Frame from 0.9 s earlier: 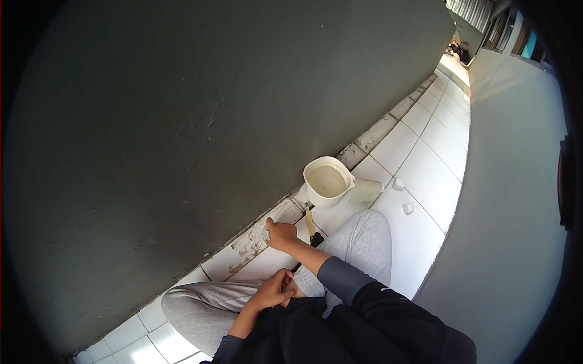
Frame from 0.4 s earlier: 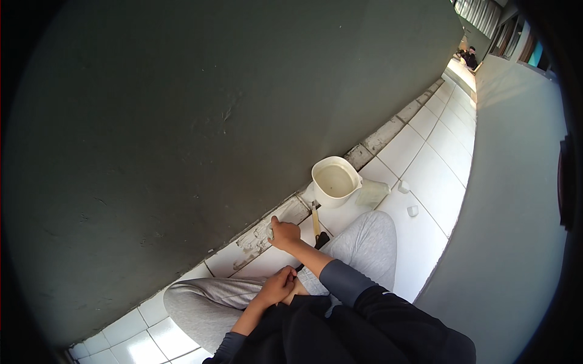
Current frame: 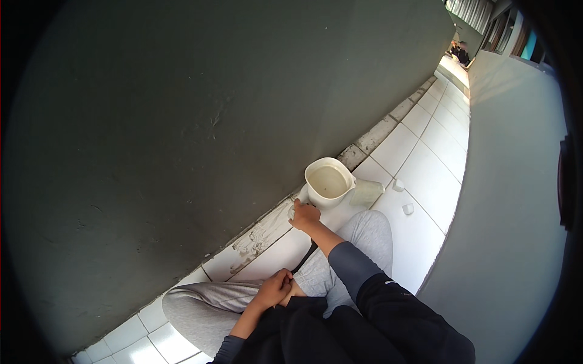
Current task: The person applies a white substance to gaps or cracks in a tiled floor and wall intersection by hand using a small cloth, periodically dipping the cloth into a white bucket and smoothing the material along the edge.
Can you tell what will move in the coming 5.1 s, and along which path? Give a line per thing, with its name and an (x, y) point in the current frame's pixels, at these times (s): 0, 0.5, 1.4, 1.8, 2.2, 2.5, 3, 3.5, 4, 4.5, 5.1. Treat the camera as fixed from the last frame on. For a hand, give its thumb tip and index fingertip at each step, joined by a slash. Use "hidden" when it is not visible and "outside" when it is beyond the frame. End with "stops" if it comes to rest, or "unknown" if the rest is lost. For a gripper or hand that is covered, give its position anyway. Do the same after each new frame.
small whitish cloth: (292, 213) (275, 228) (280, 225) stops
right hand: (288, 222)/(295, 207) (275, 235)/(281, 220) (280, 233)/(285, 217) (279, 233)/(286, 217) (278, 232)/(286, 216) (278, 232)/(286, 216) (280, 233)/(286, 217) (278, 232)/(286, 217) stops

